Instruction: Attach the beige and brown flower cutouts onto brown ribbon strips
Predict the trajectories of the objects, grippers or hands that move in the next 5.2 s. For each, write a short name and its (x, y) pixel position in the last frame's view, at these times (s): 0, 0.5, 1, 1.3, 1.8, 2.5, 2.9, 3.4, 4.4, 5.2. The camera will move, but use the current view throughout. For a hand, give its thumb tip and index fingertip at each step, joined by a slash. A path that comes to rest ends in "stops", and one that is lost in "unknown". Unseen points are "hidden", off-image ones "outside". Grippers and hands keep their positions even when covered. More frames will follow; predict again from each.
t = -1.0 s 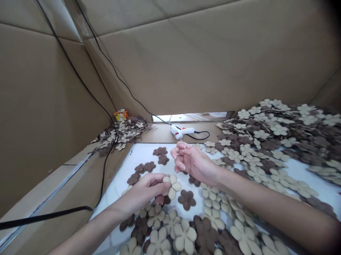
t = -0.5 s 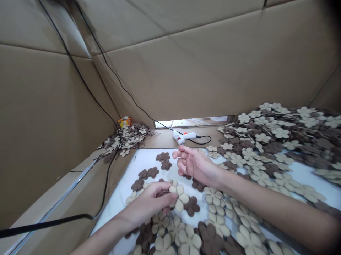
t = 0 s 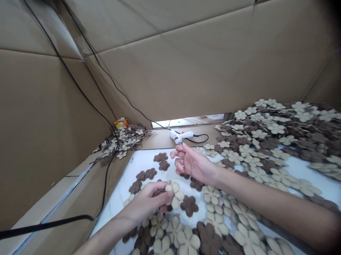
beige flower cutout: (175, 194) (176, 195) (176, 197) (175, 196) (170, 190) (165, 181) (164, 179) (165, 180) (167, 186) (164, 179)
left hand: (176, 193)/(171, 204) (176, 193)/(174, 205) (177, 194)/(173, 206) (176, 194)/(172, 205) (172, 187)/(170, 200) (167, 179)/(161, 192) (165, 175)/(161, 189) (165, 177)/(163, 190) (167, 183)/(166, 194) (165, 175)/(161, 188)
right hand: (182, 144)/(177, 152) (184, 142)/(184, 147) (183, 143)/(182, 149) (183, 144)/(182, 150) (186, 141)/(184, 145) (195, 139)/(198, 143) (200, 135)/(201, 146) (199, 134)/(200, 148) (184, 154)/(182, 154) (178, 157)/(179, 154)

